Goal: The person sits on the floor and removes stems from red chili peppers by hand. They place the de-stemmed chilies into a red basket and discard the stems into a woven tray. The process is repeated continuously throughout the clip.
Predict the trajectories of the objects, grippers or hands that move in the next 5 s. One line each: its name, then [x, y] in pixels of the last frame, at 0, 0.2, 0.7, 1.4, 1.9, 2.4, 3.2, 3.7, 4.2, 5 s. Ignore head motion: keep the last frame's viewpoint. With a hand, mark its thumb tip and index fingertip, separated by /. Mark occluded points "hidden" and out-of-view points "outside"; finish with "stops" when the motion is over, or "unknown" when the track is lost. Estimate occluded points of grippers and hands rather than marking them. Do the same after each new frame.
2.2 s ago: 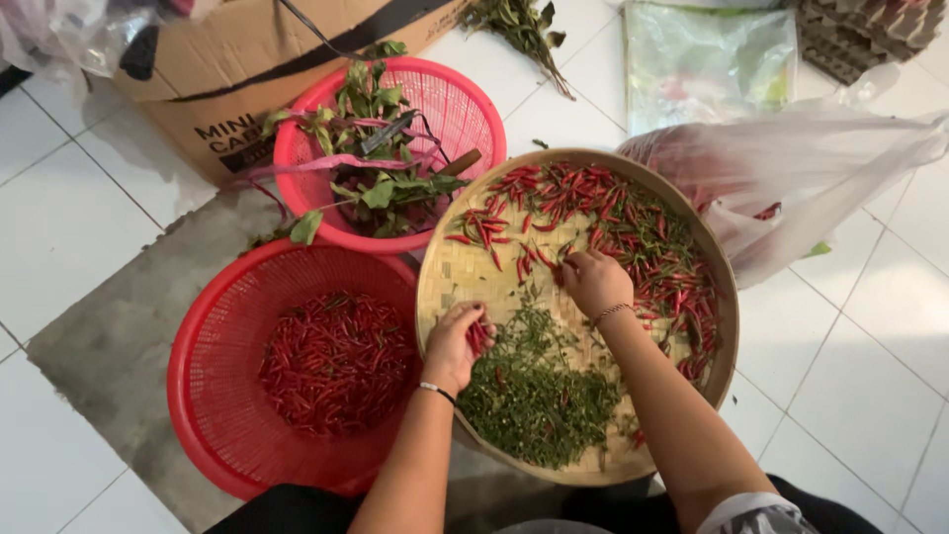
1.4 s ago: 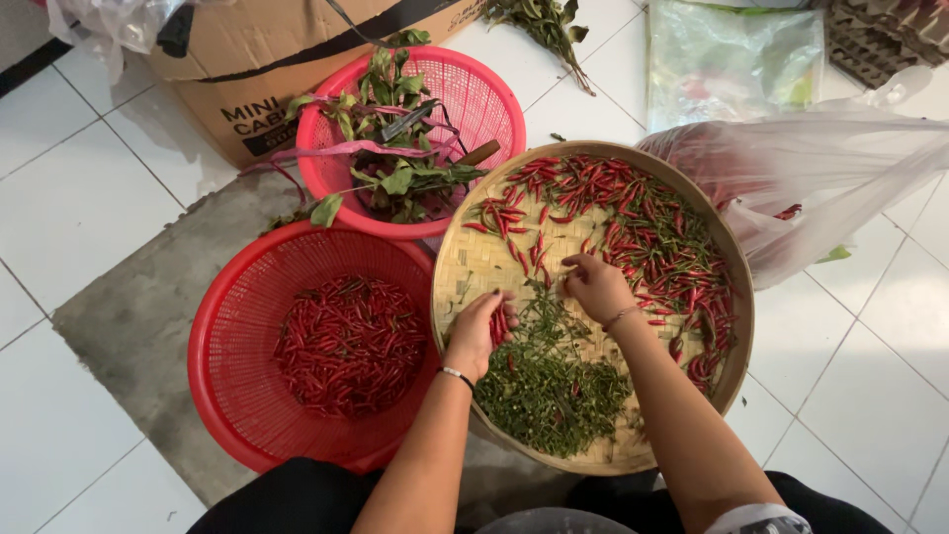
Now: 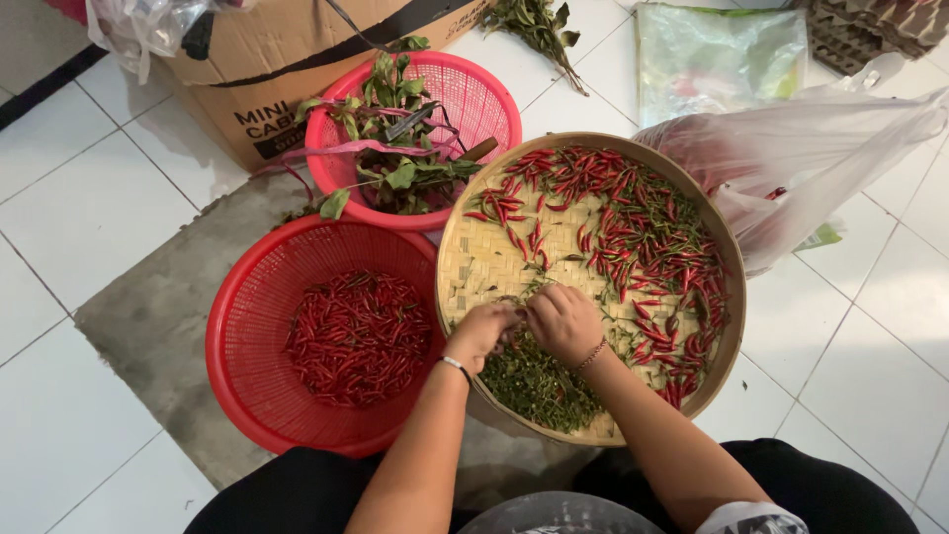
red chili pepper: hidden hidden hidden hidden [524, 297] [517, 296] [518, 288] [498, 284] hidden hidden
left hand: [516, 312]/[522, 318] [431, 271]/[436, 273] [503, 287]/[493, 282] [489, 292]/[497, 286] [525, 305]/[523, 299] [514, 299]/[516, 292] [508, 291]/[515, 290] [484, 287]/[492, 288] [511, 293]/[514, 286] [416, 273]/[369, 252]
right hand: [531, 311]/[535, 303] [549, 290]/[548, 294] [547, 272]/[548, 269] [550, 283]/[550, 278] [533, 293]/[532, 295] [524, 285]/[520, 289] [531, 291]/[530, 286] [544, 256]/[536, 255] [535, 274]/[531, 270] [512, 274]/[508, 268]

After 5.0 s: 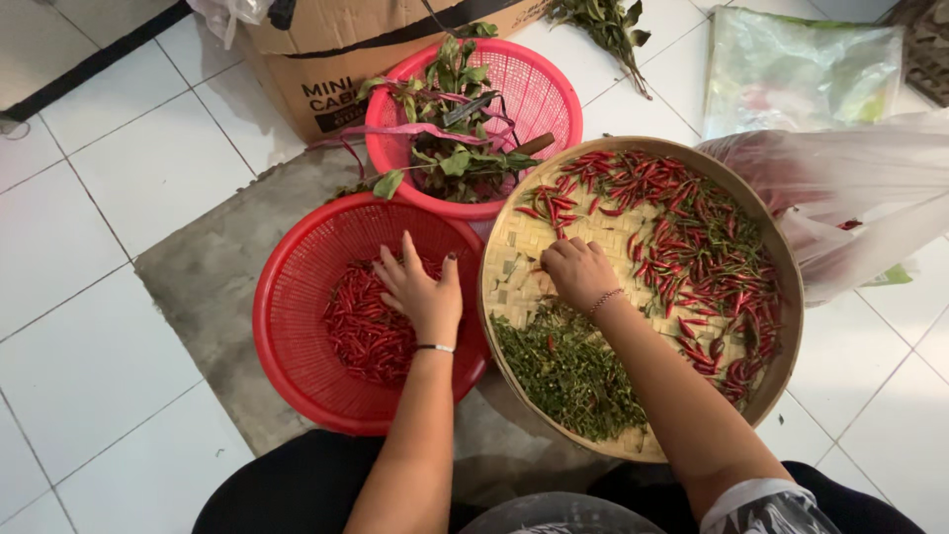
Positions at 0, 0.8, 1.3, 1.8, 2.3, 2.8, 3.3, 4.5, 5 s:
small cluster of red chilies: [552, 206] [534, 267] [553, 257] stops
left hand: [453, 257]/[409, 231] [523, 285]/[510, 254] [521, 277]/[525, 261] [568, 290]/[570, 287] [552, 307]/[550, 307] [543, 291]/[542, 277] [527, 285]/[530, 284] [548, 302]/[553, 306] [533, 288]/[535, 285]
right hand: [549, 268]/[544, 261] [540, 281]/[535, 252] [586, 272]/[588, 270] [576, 303]/[573, 304] [576, 299]/[577, 290] [566, 279]/[566, 278] [571, 286]/[568, 275] [566, 324]/[562, 318] [571, 278]/[572, 267]

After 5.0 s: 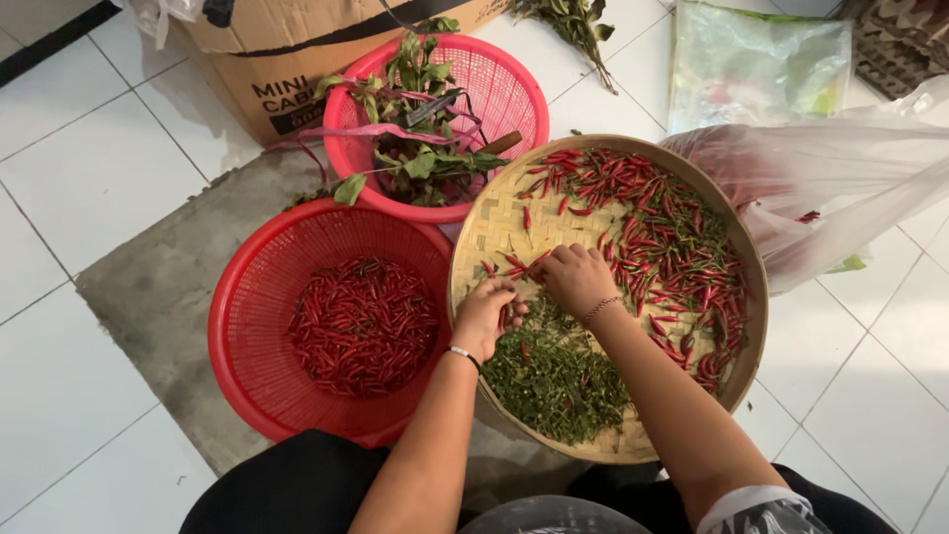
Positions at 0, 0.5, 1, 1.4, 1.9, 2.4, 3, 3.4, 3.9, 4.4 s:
left hand: [509, 291]/[512, 287] [537, 312]/[538, 314] [521, 297]/[528, 307] [520, 294]/[525, 293] [503, 283]/[507, 292] [523, 290]/[530, 283] [512, 289]/[518, 288] [512, 285]/[518, 287] [498, 281]/[504, 291] [516, 283]/[519, 278]
right hand: [547, 279]/[548, 268] [551, 299]/[551, 295] [561, 280]/[566, 274] [554, 276]/[557, 273] [545, 307]/[546, 308] [545, 287]/[548, 284] [563, 254]/[561, 248] [534, 300]/[533, 296] [543, 273]/[546, 279] [532, 284]/[533, 281]

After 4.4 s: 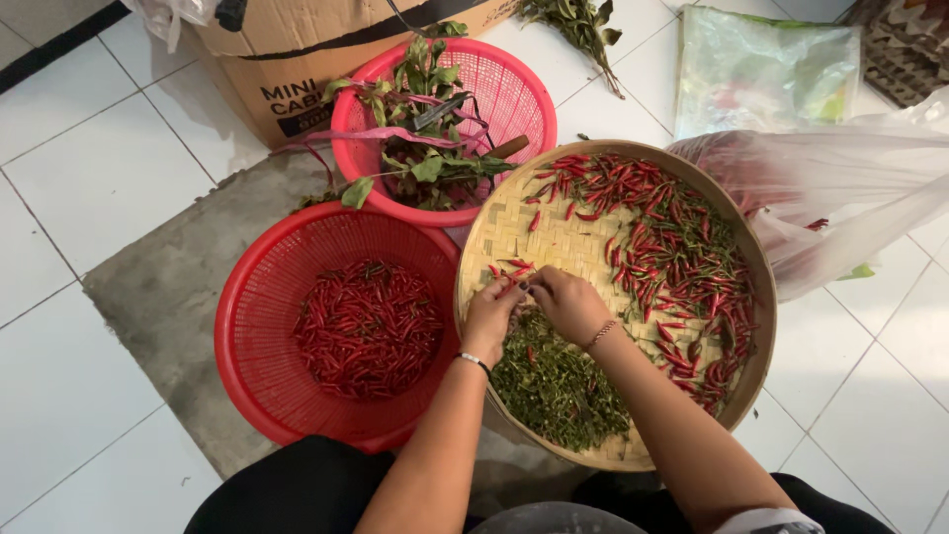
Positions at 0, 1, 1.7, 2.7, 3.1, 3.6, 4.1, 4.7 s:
red chili pepper: hidden hidden hidden [497, 274] [523, 300] hidden hidden hidden
red chili pepper: hidden hidden hidden hidden [529, 265] [525, 259] [517, 297] hidden
left hand: [521, 285]/[524, 281] [546, 301]/[550, 295] [487, 288]/[478, 260] [488, 276]/[492, 272] [530, 306]/[532, 300] [509, 290]/[507, 292] [524, 300]/[525, 292] [488, 280]/[481, 271]
right hand: [538, 287]/[538, 284] [555, 289]/[550, 294] [530, 276]/[531, 269] [518, 270]/[523, 265] [548, 288]/[544, 291] [526, 261]/[534, 257] [542, 282]/[539, 289] [515, 285]/[520, 282]

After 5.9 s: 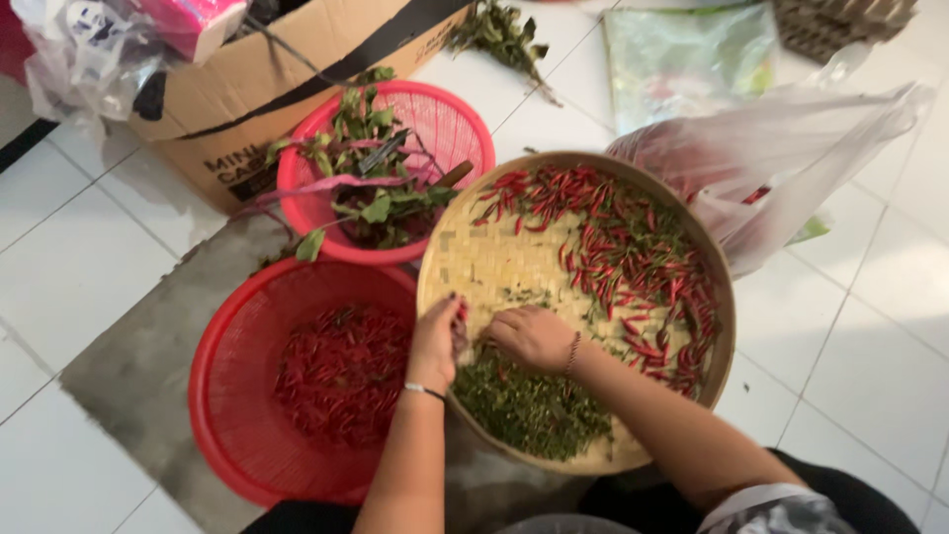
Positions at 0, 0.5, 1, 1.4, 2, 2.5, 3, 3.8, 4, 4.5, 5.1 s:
pile of green chili stems: [528, 405] [546, 399] [548, 406] [554, 406] [545, 404] stops
pile of red chilies with stems: [630, 257] [630, 257] [623, 249] [585, 224] [569, 231] stops
handful of red chilies: hidden hidden hidden hidden hidden hidden hidden [501, 352] [507, 351] [501, 343] [492, 333]
left hand: [454, 296]/[461, 305] [502, 306]/[499, 277] [564, 392]/[549, 368] [557, 403]/[552, 376] [535, 354]/[530, 337] [535, 338]/[530, 319] [512, 348]/[516, 341] [503, 337]/[508, 340] [509, 339]/[517, 334] [526, 345]/[526, 344] [514, 338]/[510, 320]
right hand: [497, 343]/[492, 330] [533, 346]/[520, 324] [650, 290]/[662, 241] [564, 296]/[562, 251] [592, 302]/[591, 297] [574, 313]/[576, 315] [546, 341]/[547, 337] [535, 343]/[531, 337] [534, 318]/[536, 308] [535, 330]/[533, 338] [529, 312]/[527, 305]

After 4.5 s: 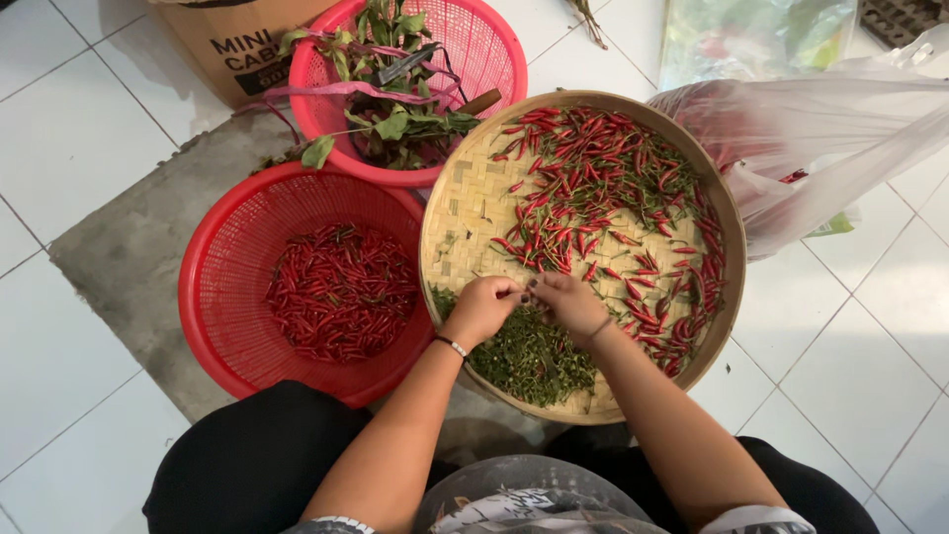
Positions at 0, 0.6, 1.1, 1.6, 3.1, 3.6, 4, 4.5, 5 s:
left hand: [522, 295]/[522, 294] [512, 286]/[510, 268] [511, 291]/[512, 292] [512, 285]/[515, 280] [491, 274]/[498, 284] [485, 276]/[493, 277] [493, 272]/[499, 272] [488, 274]/[491, 266] [504, 274]/[509, 275]
right hand: [534, 282]/[530, 290] [532, 262]/[530, 254] [548, 301]/[548, 299] [531, 293]/[535, 287] [517, 306]/[515, 296] [519, 263]/[520, 255] [509, 288]/[514, 287] [517, 242]/[517, 238] [517, 265]/[515, 265]

